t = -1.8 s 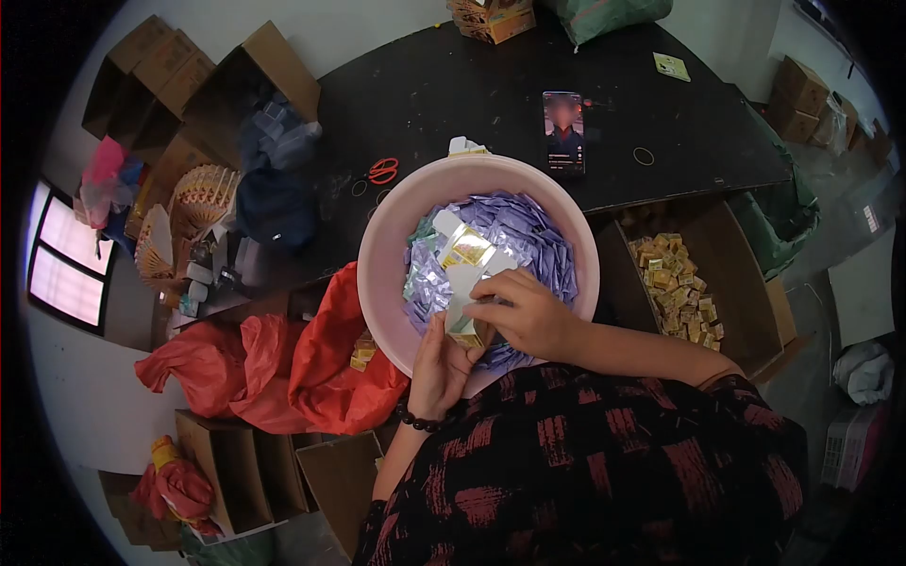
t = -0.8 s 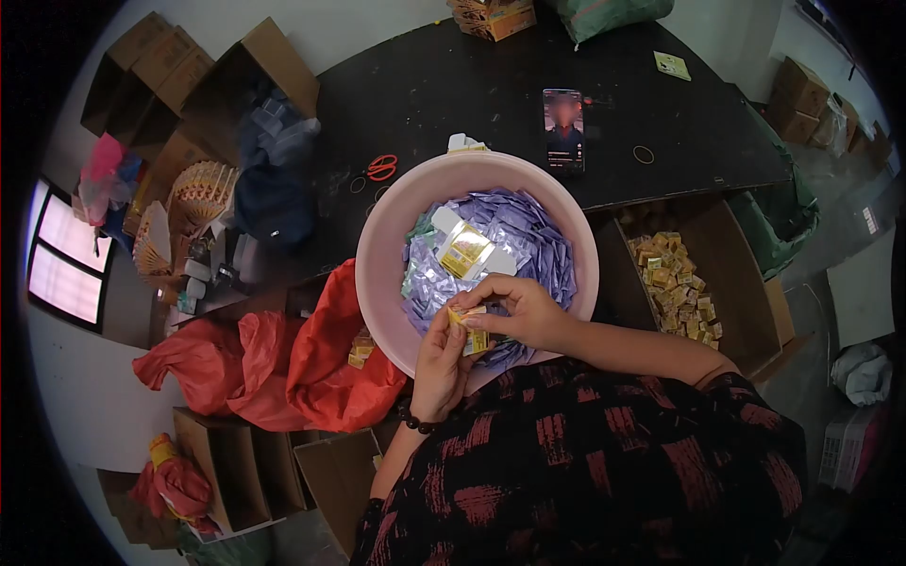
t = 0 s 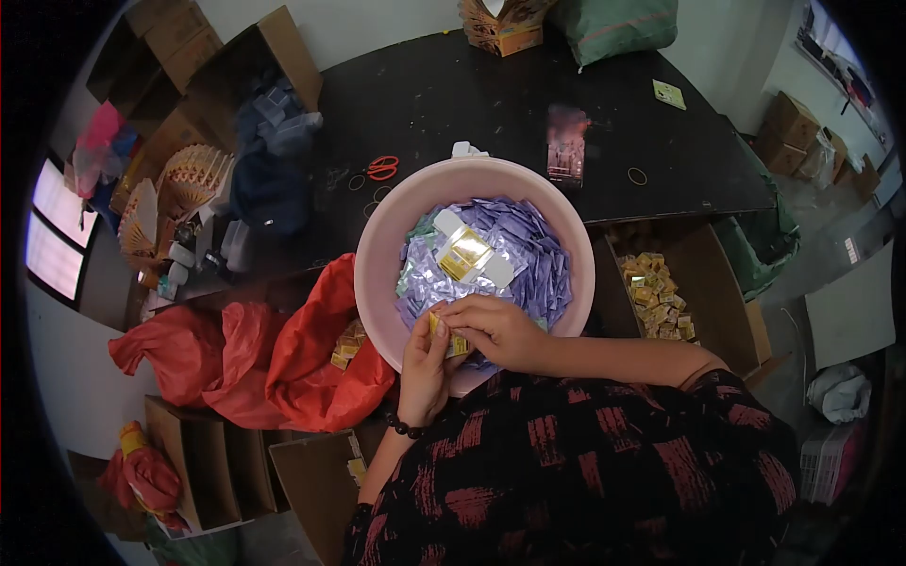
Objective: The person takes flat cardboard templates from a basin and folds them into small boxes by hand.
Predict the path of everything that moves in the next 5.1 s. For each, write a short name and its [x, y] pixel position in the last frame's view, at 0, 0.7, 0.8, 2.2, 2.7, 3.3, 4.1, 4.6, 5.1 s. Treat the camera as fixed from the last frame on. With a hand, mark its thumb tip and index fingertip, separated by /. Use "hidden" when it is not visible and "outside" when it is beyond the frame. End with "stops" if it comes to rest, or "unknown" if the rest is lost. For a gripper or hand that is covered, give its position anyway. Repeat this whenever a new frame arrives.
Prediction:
small yellow and white cardboard box: [464, 253] [464, 253] [464, 253] [449, 276] [463, 292] [496, 300] [489, 314] [448, 282] [441, 273]
left hand: [440, 322]/[447, 303] [451, 334]/[443, 304] [451, 332]/[443, 304] [430, 301]/[426, 277] [461, 312]/[442, 281] [493, 309]/[477, 279] [485, 316]/[478, 286] [438, 292]/[434, 273] [433, 285]/[433, 269]
right hand: [458, 332]/[448, 320] [469, 341]/[465, 330] [469, 343]/[463, 331] [458, 295]/[459, 266] [481, 308]/[471, 274] [506, 286]/[506, 284] [497, 307]/[492, 299] [503, 232]/[502, 223] [494, 227]/[494, 221]

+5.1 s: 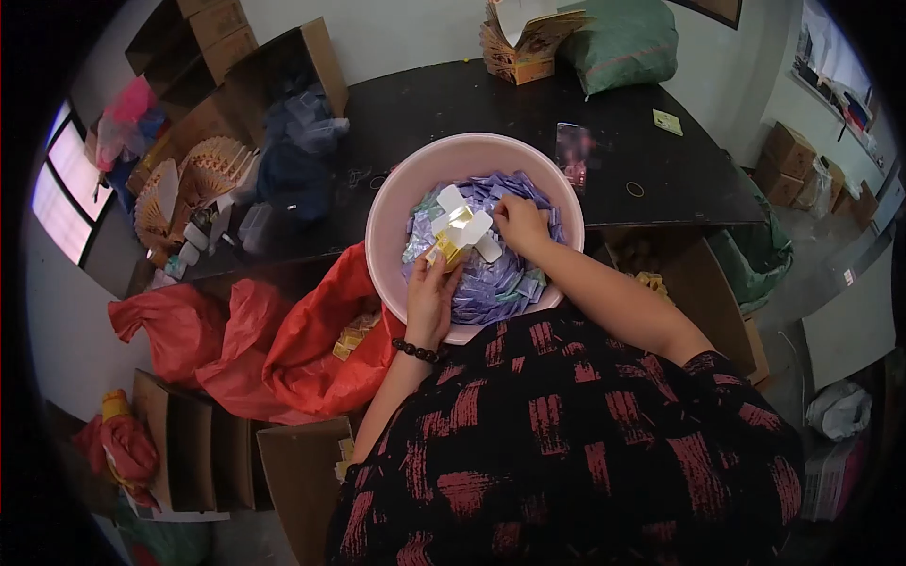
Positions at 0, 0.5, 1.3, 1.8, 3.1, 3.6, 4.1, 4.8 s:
small yellow and white cardboard box: [447, 250] [458, 260] [469, 281] [475, 288] [467, 273] [422, 260] hidden hidden
small yellow and white cardboard box: [459, 222] [459, 222] [459, 222] [459, 222] [459, 222] [461, 229] [458, 219] [471, 263]
left hand: [440, 255]/[441, 245] [455, 265]/[450, 248] [453, 263]/[471, 253] [460, 266]/[477, 254] [458, 267]/[462, 251] [421, 263]/[409, 248] [422, 265]/[401, 239] [438, 234]/[435, 229]
right hand: [498, 216]/[498, 211] [485, 256]/[475, 250] [481, 279]/[474, 263] [474, 284]/[476, 274] [474, 267]/[465, 252] [467, 250]/[462, 229] [467, 224]/[478, 210] [494, 243]/[491, 235]

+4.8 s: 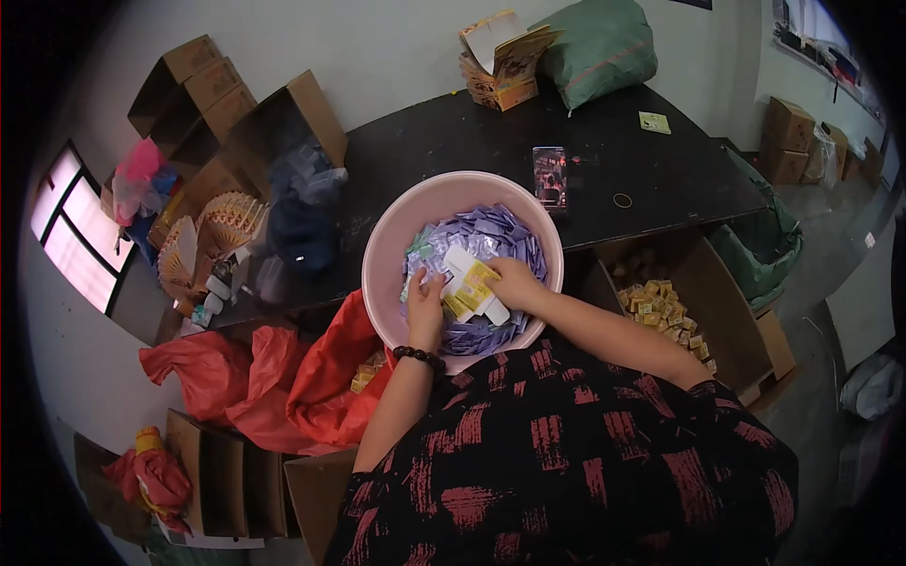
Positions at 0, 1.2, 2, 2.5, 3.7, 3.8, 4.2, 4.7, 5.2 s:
small yellow and white cardboard box: [464, 299] [458, 285] [465, 288] [466, 297] [442, 296] [435, 292] [437, 286] [440, 298] [449, 299]
left hand: [430, 274]/[430, 269] [462, 292]/[441, 266] [465, 289]/[442, 268] [465, 295]/[458, 271] [432, 292]/[431, 274] [429, 292]/[429, 278] [420, 291]/[421, 285] [447, 298]/[434, 284] [468, 306]/[449, 282]
right hand: [484, 277]/[481, 269] [467, 284]/[461, 260] [468, 274]/[469, 272] [470, 279]/[469, 272] [315, 506]/[261, 512] [334, 526]/[271, 529] [347, 547]/[281, 536] [513, 245]/[510, 242] [468, 264]/[464, 256]

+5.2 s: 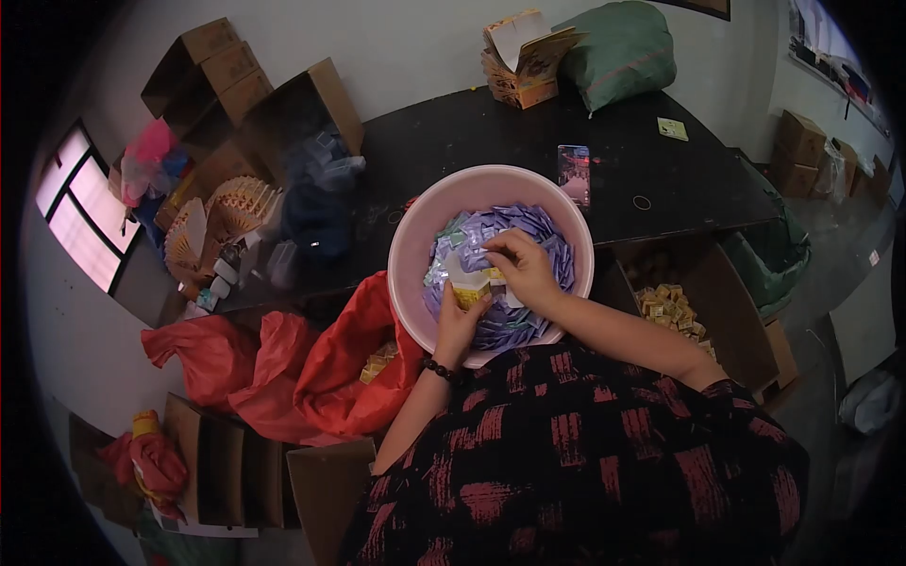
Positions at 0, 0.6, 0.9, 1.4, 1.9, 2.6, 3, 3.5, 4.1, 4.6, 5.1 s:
small yellow and white cardboard box: [470, 290] [469, 292] [478, 304] [476, 306] [478, 321] [478, 316] [481, 300] [479, 301] [369, 343] hidden hidden
small yellow and white cardboard box: [497, 275] [497, 275] [497, 275] [497, 275] [497, 275] [497, 275] [497, 275] [497, 275] [495, 262] [467, 283] [457, 280]
left hand: [488, 298]/[469, 273] [479, 299]/[470, 275] [453, 288]/[467, 274] [451, 289]/[470, 278] [467, 303]/[475, 280] [465, 298]/[477, 278] [477, 294]/[476, 273] [477, 297]/[476, 273] [370, 323]/[338, 320] [453, 286]/[458, 278] [465, 286]/[460, 268]
right hand: [492, 255]/[488, 247] [487, 285]/[480, 278] [483, 297]/[474, 281] [480, 305]/[472, 283] [479, 316]/[475, 301] [477, 305]/[475, 297] [482, 290]/[478, 283] [485, 291]/[477, 282] [497, 281]/[499, 263] [487, 270]/[485, 252] [475, 295]/[470, 274]

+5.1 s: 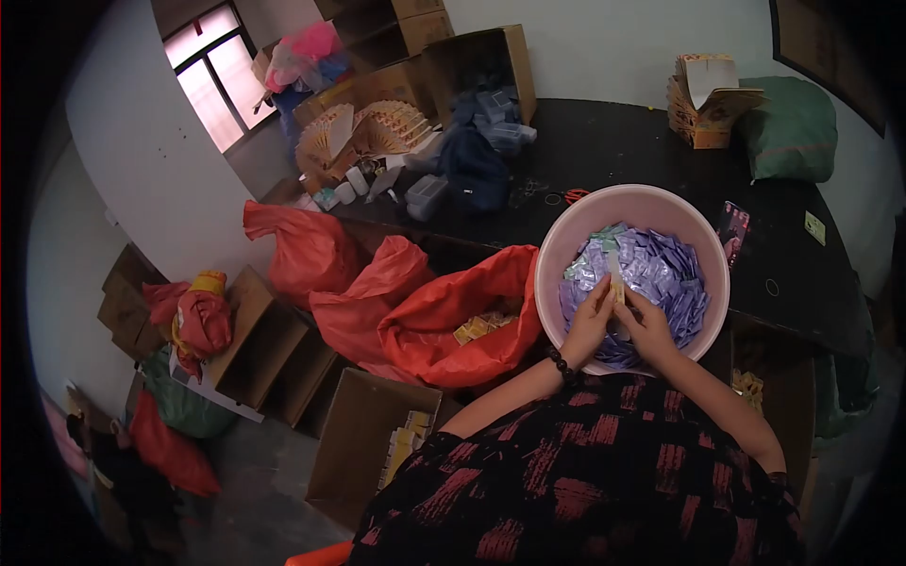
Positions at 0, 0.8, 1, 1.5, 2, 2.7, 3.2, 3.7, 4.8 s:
small yellow and white cardboard box: [617, 286] [629, 313] [631, 315] [633, 310] [626, 316] [601, 290] [620, 299] [623, 304] [618, 327]
left hand: [610, 293]/[610, 274] [626, 311]/[625, 296] [625, 310]/[624, 298] [632, 315]/[628, 283] [625, 312]/[629, 293] [591, 286]/[590, 276] [621, 301]/[613, 294] [627, 310]/[626, 284] [613, 302]/[632, 305]
right hand: [620, 305]/[620, 284] [638, 305]/[635, 294] [639, 299]/[637, 296] [640, 299]/[639, 291] [638, 306]/[635, 301] [644, 324]/[646, 312] [659, 299]/[660, 290] [653, 308]/[652, 302] [642, 326]/[636, 309]

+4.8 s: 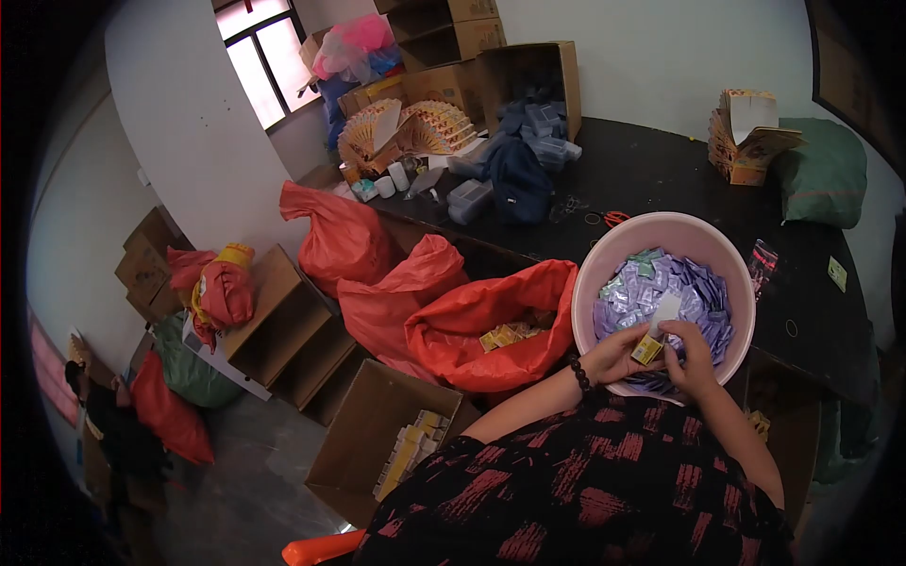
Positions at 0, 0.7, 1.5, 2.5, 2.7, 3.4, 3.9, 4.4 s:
small yellow and white cardboard box: [647, 348] [640, 352] [646, 339] [560, 284] [510, 298] hidden hidden hidden
pink plastic basin of purple sachets: [664, 308] [664, 308] [664, 308] [660, 304] [663, 308] [729, 335] [712, 328] [643, 313]
left hand: [645, 323]/[662, 328] [642, 335]/[659, 324] [645, 331]/[658, 313] [570, 290]/[559, 266] [514, 282]/[493, 275] [443, 313]/[435, 309] [546, 309]/[547, 296] [574, 346]/[566, 313]
right hand: [671, 349]/[667, 332] [651, 354]/[652, 343] [659, 340]/[657, 330] [703, 329]/[719, 294] [736, 340]/[742, 320] [779, 385]/[783, 369] [771, 370]/[775, 349] [723, 270]/[715, 268]

